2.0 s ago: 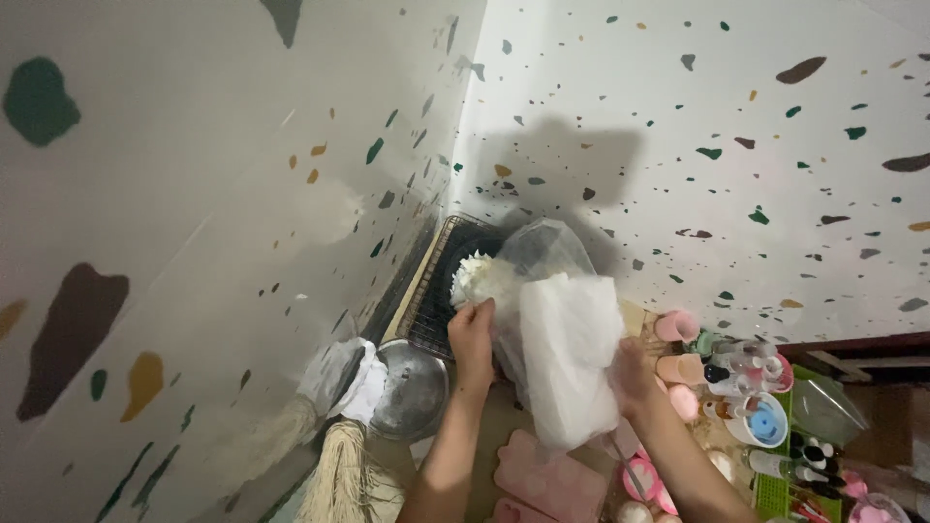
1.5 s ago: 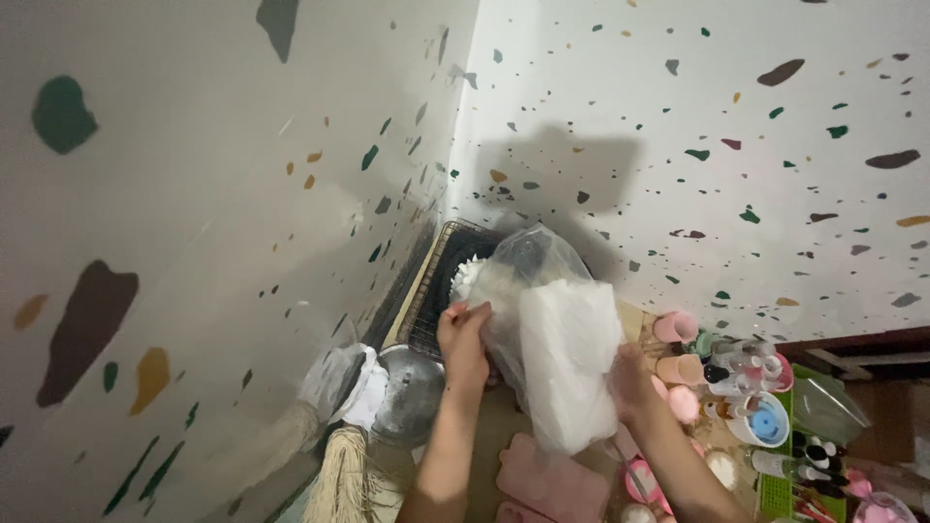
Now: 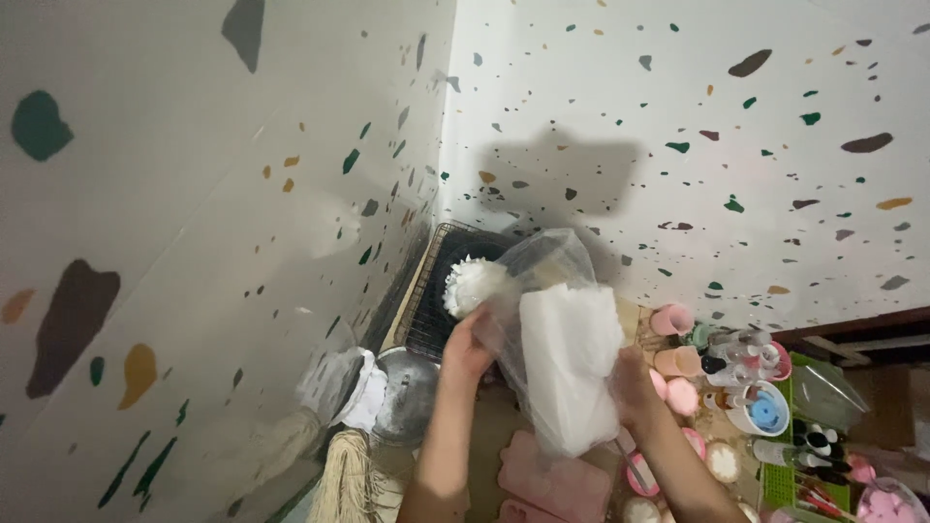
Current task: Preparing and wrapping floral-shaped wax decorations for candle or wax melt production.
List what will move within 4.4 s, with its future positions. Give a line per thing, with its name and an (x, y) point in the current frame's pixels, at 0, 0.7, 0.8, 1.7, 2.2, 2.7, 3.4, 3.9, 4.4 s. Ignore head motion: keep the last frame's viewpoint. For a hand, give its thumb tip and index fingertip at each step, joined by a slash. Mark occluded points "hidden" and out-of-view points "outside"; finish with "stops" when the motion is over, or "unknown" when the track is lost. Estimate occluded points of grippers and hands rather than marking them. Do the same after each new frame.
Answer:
clear plastic bag of white wax blocks: (559, 349) (600, 410) (605, 432) outside outside outside outside outside hidden
left hand: (477, 308)/(491, 299) (565, 475)/(602, 416) outside/(628, 447) outside outside outside outside outside unknown
right hand: (622, 350)/(575, 329) (674, 426)/(638, 384) (691, 471)/(659, 424) outside outside outside outside outside outside

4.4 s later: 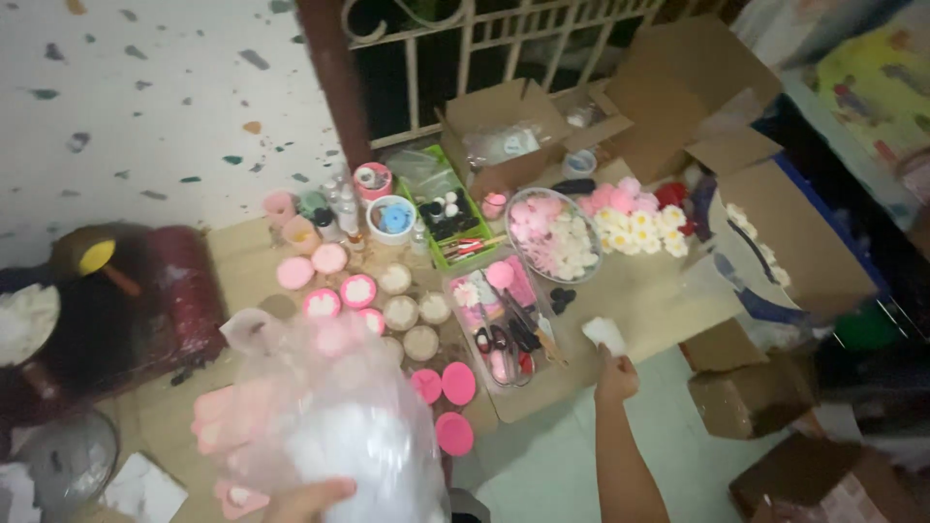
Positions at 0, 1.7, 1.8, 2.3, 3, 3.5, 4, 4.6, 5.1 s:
clear plastic bag of white wax blocks: hidden outside outside (34, 257) outside outside outside outside outside
right hand: (606, 348)/(615, 358) outside outside outside outside outside outside outside outside

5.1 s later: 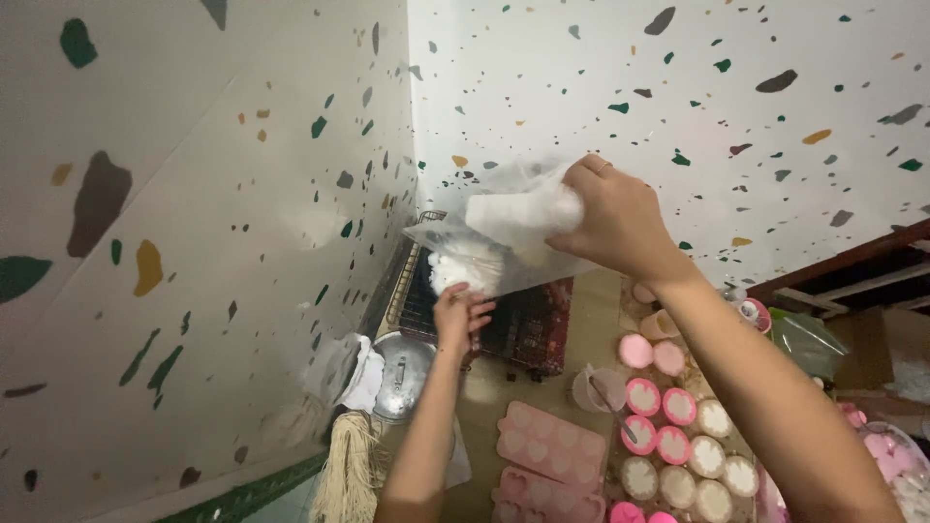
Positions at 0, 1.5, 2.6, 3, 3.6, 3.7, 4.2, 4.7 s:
clear plastic bag of white wax blocks: (509, 221) (517, 212) (702, 307) outside outside outside outside outside
left hand: (466, 297)/(467, 284) (443, 243)/(441, 248) (649, 424)/(607, 301) outside outside outside outside outside
right hand: (554, 235)/(566, 189) (558, 211)/(578, 164) (765, 399)/(748, 361) outside outside outside outside outside

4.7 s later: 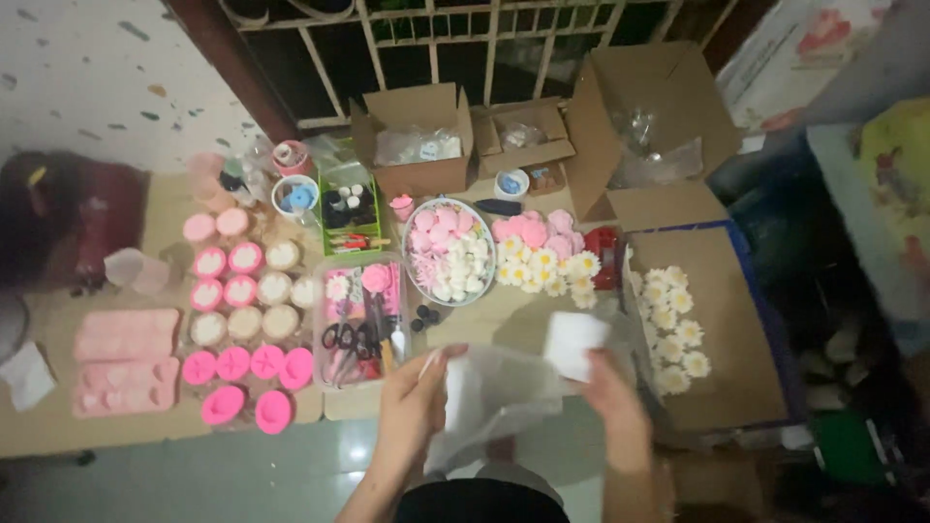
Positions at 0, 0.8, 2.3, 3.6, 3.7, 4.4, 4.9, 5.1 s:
clear plastic bag of white wax blocks: (487, 407) (521, 361) (497, 366) (507, 372) stops
left hand: (437, 359)/(461, 355) (497, 305)/(504, 306) (451, 333)/(446, 327) (440, 372)/(443, 363) (436, 363)/(441, 355) (435, 353)/(440, 344) (475, 325)/(467, 322) (465, 315)/(455, 298)
right hand: (589, 363)/(584, 346) (522, 350)/(544, 360) (540, 299)/(537, 287) (525, 308)/(517, 310) (524, 301)/(517, 302) (503, 316)/(498, 314) (472, 334)/(466, 323) (474, 321)/(472, 320)

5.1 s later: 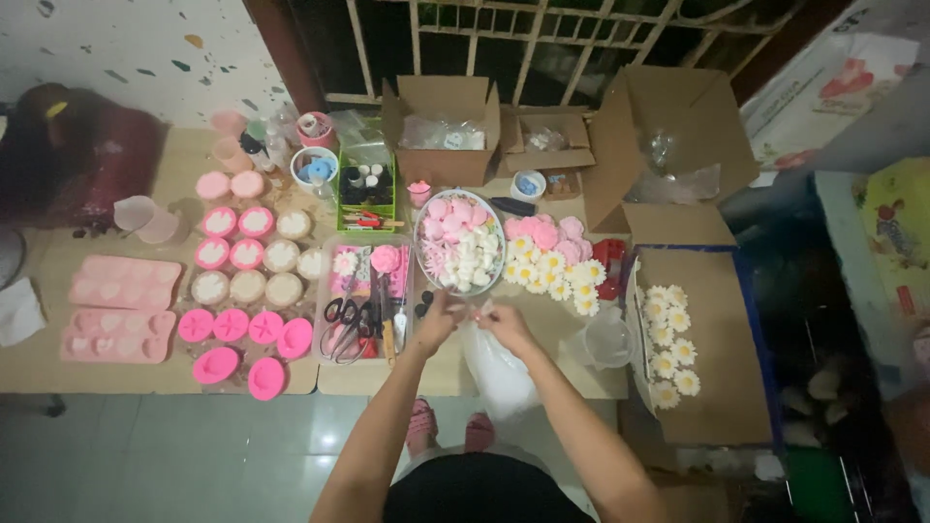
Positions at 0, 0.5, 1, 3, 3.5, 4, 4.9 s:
left hand: (469, 310)/(461, 292) (481, 312)/(475, 311) (487, 311)/(486, 309) unknown
right hand: (477, 318)/(474, 316) (482, 302)/(488, 298) (488, 327)/(482, 309) unknown

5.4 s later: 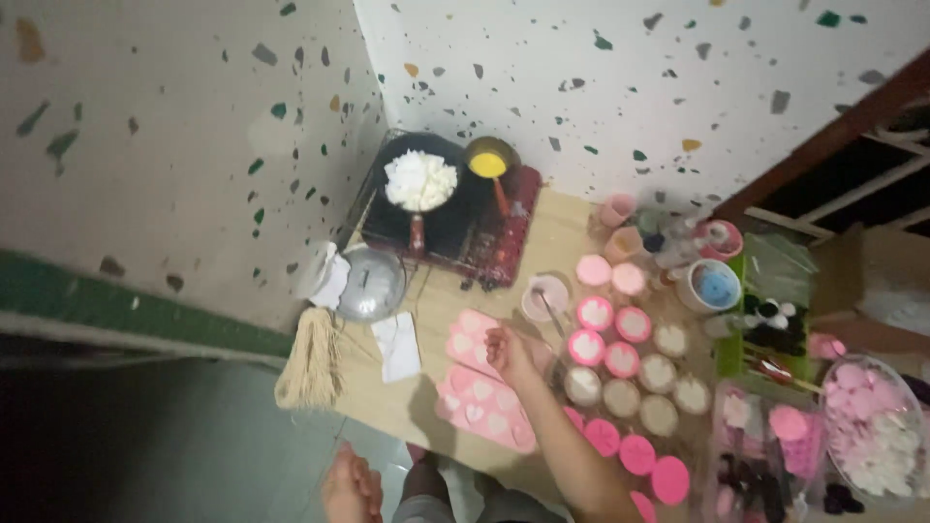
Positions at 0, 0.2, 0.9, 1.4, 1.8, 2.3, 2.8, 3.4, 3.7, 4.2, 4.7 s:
black pan of white wax flakes: (420, 180) (420, 180) (431, 188) (428, 187) (427, 183) (426, 188) (436, 191) stops
left hand: (342, 447)/(353, 460) (377, 348)/(368, 339) (407, 237)/(394, 238) (406, 232)/(393, 235) (406, 233)/(392, 237) (406, 234)/(386, 241) (423, 253)/(419, 253) (423, 360)/(456, 374) (369, 400)/(360, 415) (525, 506)/(532, 464) outside
right hand: (499, 326)/(491, 331) (488, 286)/(475, 284) (482, 276)/(487, 277) (469, 270)/(487, 270) (495, 281)/(495, 284) (496, 288)/(482, 285) (475, 324)/(461, 327) (435, 431)/(451, 392) (564, 498)/(558, 496) outside (601, 514)/(586, 500)

